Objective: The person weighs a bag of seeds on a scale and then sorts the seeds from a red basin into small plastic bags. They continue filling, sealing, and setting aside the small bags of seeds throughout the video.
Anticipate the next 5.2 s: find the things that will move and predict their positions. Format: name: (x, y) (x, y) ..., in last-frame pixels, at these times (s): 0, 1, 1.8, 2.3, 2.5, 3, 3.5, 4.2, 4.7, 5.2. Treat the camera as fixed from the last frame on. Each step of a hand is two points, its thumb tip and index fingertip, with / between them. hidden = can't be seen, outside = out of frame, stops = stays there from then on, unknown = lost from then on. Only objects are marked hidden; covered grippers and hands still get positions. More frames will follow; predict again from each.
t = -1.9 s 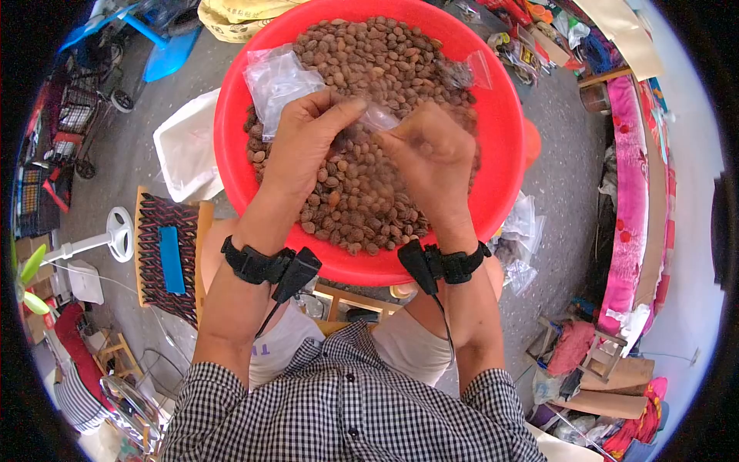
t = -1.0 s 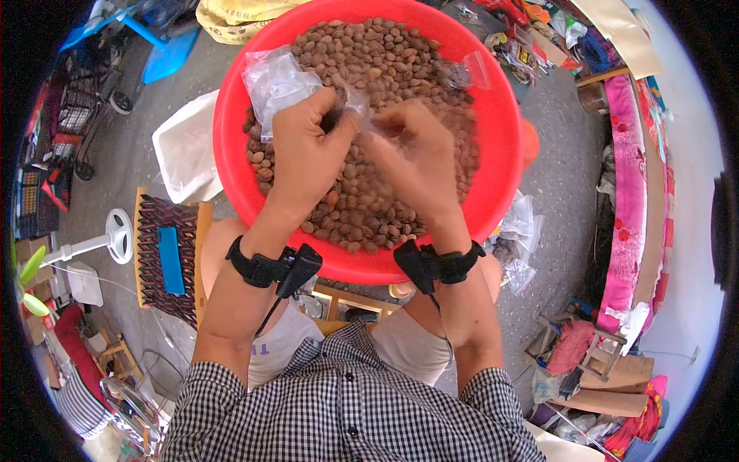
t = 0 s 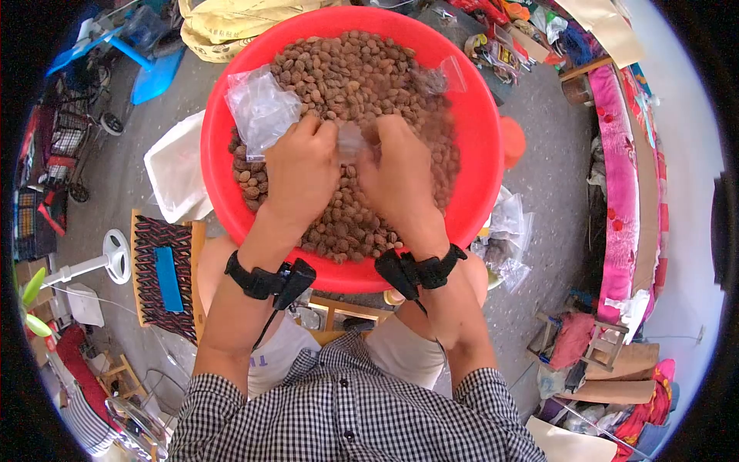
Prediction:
small clear zip bag: (351, 140) (365, 149) (337, 132) (336, 127) (331, 130) (323, 138) (329, 129) (339, 130) (355, 133) (361, 139)
left hand: (329, 147)/(331, 134) (334, 166)/(345, 148) (314, 147)/(313, 139) (311, 148)/(315, 140) (306, 142)/(306, 136) (297, 142)/(297, 134) (304, 135)/(310, 129) (308, 138)/(314, 132) (325, 149)/(329, 141) (334, 155)/(341, 142)
right hand: (365, 149)/(374, 133) (377, 131)/(378, 133) (366, 70)/(371, 53) (352, 85)/(360, 65) (351, 104)/(356, 86) (392, 133)/(387, 106) (370, 155)/(363, 123) (413, 93)/(393, 87) (396, 98)/(388, 77) (384, 96)/(374, 82)

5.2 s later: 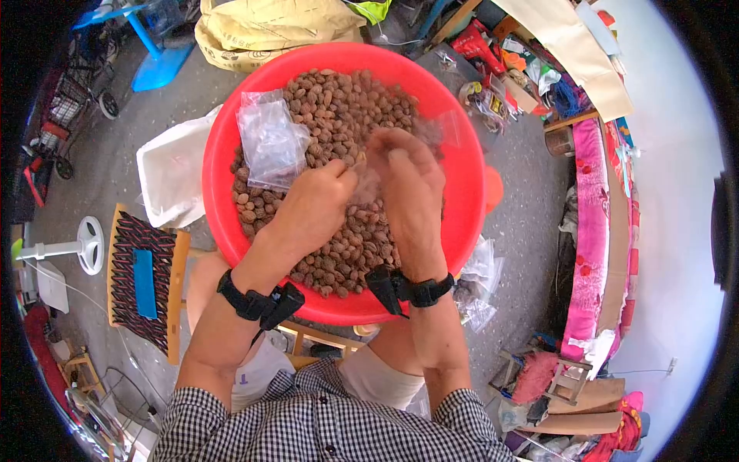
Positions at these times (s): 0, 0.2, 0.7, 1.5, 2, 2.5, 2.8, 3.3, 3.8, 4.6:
small clear zip bag: (365, 185) (368, 184) (366, 184) (366, 183) (333, 160) (330, 173) stops
left hand: (338, 195)/(346, 185) (342, 197)/(352, 186) (345, 197)/(357, 182) (337, 188)/(343, 181) (325, 161)/(308, 166) (314, 177)/(309, 166) (315, 177)/(308, 166) (318, 174)/(311, 163) (315, 175)/(313, 162) (309, 174)/(316, 158)
right hand: (395, 150)/(387, 134) (403, 143)/(397, 128) (405, 143)/(394, 131) (396, 145)/(383, 135) (353, 185)/(356, 151) (362, 165)/(362, 152) (381, 147)/(382, 137) (369, 147)/(374, 137) (392, 141)/(386, 131) (354, 179)/(352, 168)

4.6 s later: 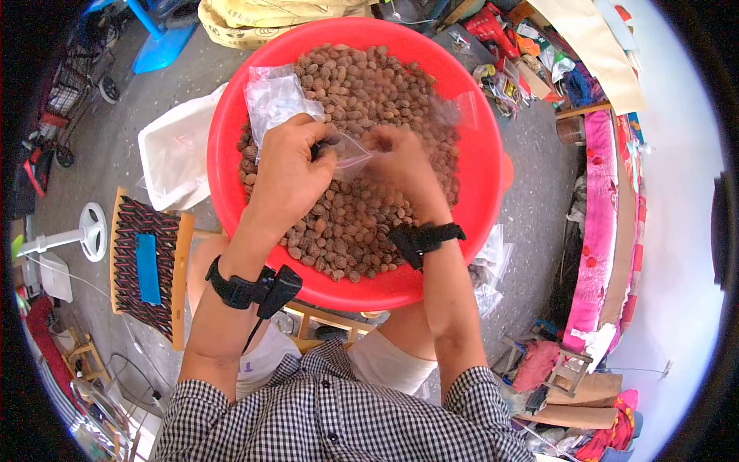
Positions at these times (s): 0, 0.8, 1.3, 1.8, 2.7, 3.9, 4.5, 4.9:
small clear zip bag: (350, 155) (358, 147) (363, 157) (366, 159) (360, 153) (354, 154) (358, 151) (361, 150)
handful of brown seeds: hidden (411, 123) (404, 132) (393, 141) hidden hidden hidden hidden
left hand: (324, 153)/(332, 136) (350, 161)/(353, 138) (357, 171)/(354, 154) (356, 173)/(359, 152) (348, 162)/(350, 140) (335, 157)/(341, 135) (334, 149)/(340, 131) (336, 149)/(345, 132)
right hand: (369, 159)/(367, 147) (446, 102)/(428, 96) (452, 104)/(420, 100) (450, 98)/(419, 104) (424, 99)/(405, 100) (386, 161)/(384, 137) (388, 145)/(383, 138) (423, 116)/(406, 107)

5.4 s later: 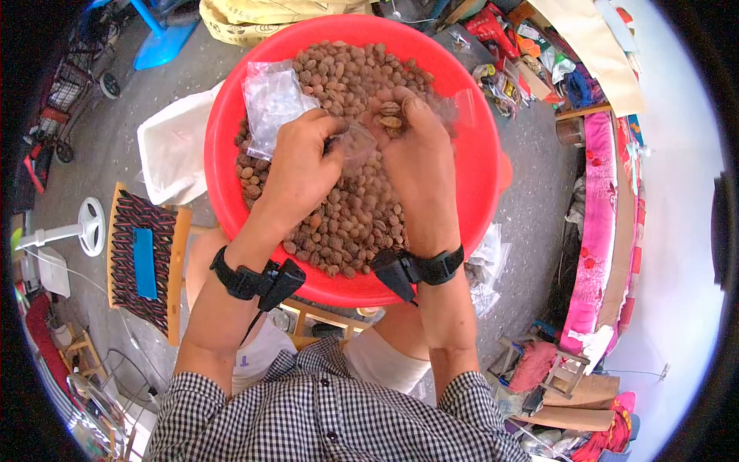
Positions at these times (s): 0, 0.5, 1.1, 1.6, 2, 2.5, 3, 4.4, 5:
left hand: (335, 145)/(340, 124) (333, 146)/(343, 124) (333, 146)/(342, 129) (328, 144)/(340, 124) (317, 135)/(324, 116) (322, 143)/(336, 129) (324, 141)/(337, 126) (335, 141)/(345, 125) (340, 131)/(350, 111)
right hand: (417, 98)/(396, 90) (402, 100)/(383, 89) (410, 94)/(390, 85) (365, 116)/(360, 111) (429, 117)/(414, 117) (406, 180)/(406, 155) (400, 175)/(398, 155) (383, 135)/(375, 120) (377, 153)/(378, 143)

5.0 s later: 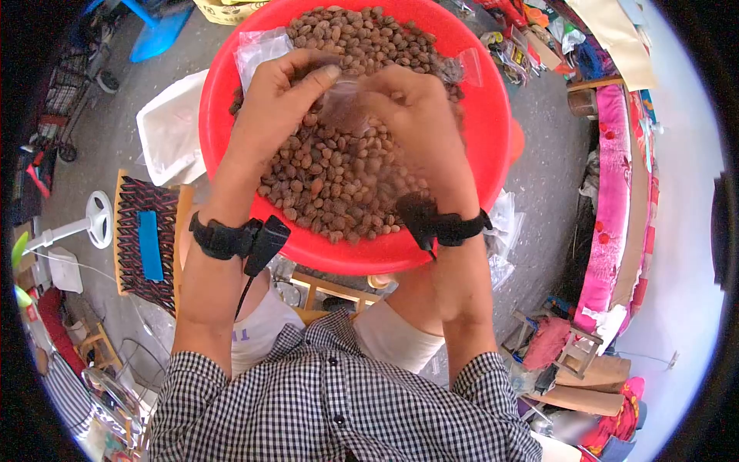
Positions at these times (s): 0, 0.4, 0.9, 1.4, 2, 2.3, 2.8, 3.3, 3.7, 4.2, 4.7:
small clear zip bag: (345, 106) (366, 106) (448, 136) (533, 207) (517, 185) (520, 185) (526, 197) (544, 218) (537, 203) (540, 192) (541, 196)
left hand: (328, 85)/(339, 67) (347, 98)/(351, 83) (365, 114)/(372, 90) (352, 118)/(356, 92) (351, 118)/(353, 99) (352, 118)/(353, 98) (351, 118)/(352, 99) (350, 120)/(352, 99) (353, 121)/(355, 102) (359, 126)/(362, 109) (362, 131)/(364, 113)
right hand: (369, 105)/(370, 96) (385, 102)/(386, 83) (480, 131)/(473, 131) (548, 210)/(540, 208) (539, 183)/(524, 183) (541, 184)/(530, 182) (543, 197)/(536, 199) (556, 220)/(552, 219) (555, 206)/(547, 198) (562, 199)/(556, 188) (562, 203)/(556, 192)

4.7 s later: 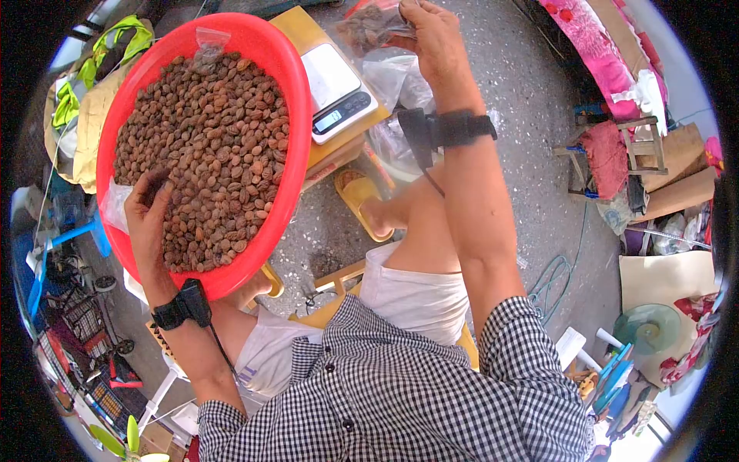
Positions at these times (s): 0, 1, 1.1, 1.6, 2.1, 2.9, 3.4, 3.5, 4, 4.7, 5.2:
small clear zip bag: (373, 25) (355, 49) (347, 54) (325, 59) (327, 59) (341, 67) (341, 67) (341, 67) (341, 67) (344, 64) (347, 24)
right hand: (403, 5)/(386, 5) (366, 28)/(363, 34) (357, 30)/(354, 39) (325, 49)/(330, 47) (333, 59)/(340, 50) (386, 30)/(379, 46) (362, 25)/(368, 47) (357, 27)/(367, 47) (349, 38)/(360, 52) (350, 43)/(362, 50) (334, 17)/(344, 20)

